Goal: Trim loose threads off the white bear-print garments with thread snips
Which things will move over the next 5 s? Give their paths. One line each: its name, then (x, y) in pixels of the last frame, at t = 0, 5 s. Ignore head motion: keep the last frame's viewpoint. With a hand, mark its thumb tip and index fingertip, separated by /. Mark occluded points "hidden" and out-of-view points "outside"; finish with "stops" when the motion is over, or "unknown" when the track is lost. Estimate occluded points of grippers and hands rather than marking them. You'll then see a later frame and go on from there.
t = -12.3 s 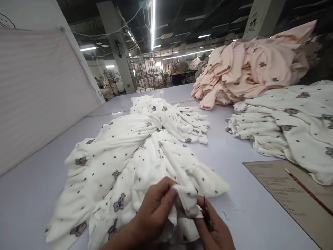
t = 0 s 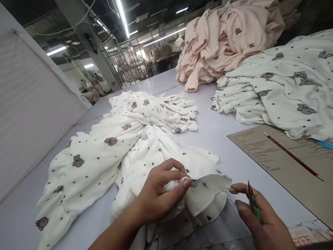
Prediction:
left hand: (192, 180)/(194, 188) (170, 198)/(178, 190)

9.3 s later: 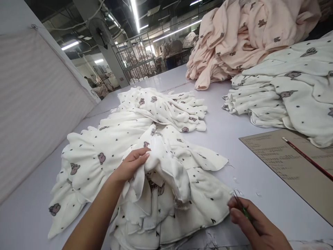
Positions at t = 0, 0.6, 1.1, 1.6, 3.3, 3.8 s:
green and black thread snips: (242, 208) (203, 201) (195, 212) (205, 194) (210, 190) (182, 177)
white bear-print garment: (159, 167) (153, 169) (152, 171) (152, 169) (119, 167) (102, 146)
left hand: (151, 154)/(151, 163) (186, 211)/(181, 182) (171, 197)/(181, 193) (179, 189)/(182, 189) (33, 134)/(47, 120) (99, 142)/(100, 140)
right hand: (228, 208)/(227, 206) (195, 196)/(192, 193) (189, 213)/(188, 213) (195, 188)/(193, 188) (204, 194)/(205, 200) (178, 180)/(181, 178)

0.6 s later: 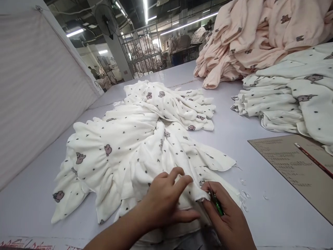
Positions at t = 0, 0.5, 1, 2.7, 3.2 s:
green and black thread snips: (215, 201) (207, 212) (216, 195) (220, 191) (187, 175)
white bear-print garment: (161, 165) (161, 167) (160, 165) (127, 160) (108, 138)
left hand: (196, 210)/(191, 181) (180, 195)/(192, 191) (189, 188)/(192, 188) (43, 120)/(56, 106) (106, 133)/(107, 132)
right hand: (206, 195)/(203, 192) (200, 212)/(199, 212) (205, 188)/(203, 187) (214, 194)/(214, 200) (183, 178)/(185, 176)

